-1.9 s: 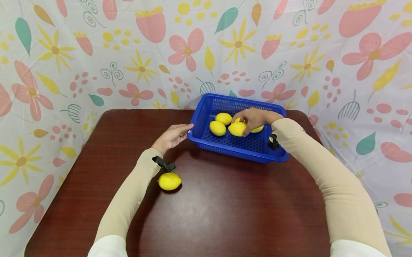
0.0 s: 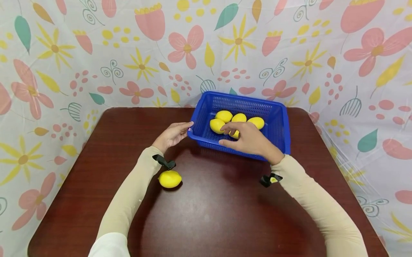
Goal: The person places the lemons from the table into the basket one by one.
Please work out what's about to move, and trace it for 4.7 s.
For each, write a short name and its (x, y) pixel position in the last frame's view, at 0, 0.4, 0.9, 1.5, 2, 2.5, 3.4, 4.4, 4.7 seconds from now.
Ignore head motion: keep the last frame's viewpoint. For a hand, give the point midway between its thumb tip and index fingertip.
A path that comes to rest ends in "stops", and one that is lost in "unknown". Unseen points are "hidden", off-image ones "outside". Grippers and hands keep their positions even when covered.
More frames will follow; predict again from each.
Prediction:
yellow lemon: (170, 179) (170, 179) (170, 179) (170, 179) (175, 179) (189, 179) (224, 138) (252, 125) (254, 128)
right hand: (226, 138) (209, 159) (188, 175) (177, 182) (178, 182) (192, 180) (227, 138) (256, 125) (259, 129)

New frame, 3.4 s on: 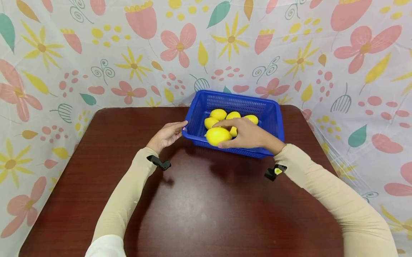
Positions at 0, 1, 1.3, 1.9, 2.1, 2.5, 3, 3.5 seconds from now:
yellow lemon: (218, 136) (246, 123) (248, 127) (253, 132) stops
right hand: (222, 136) (250, 123) (253, 127) (257, 132) (257, 133) (255, 130) (254, 116) (262, 113)

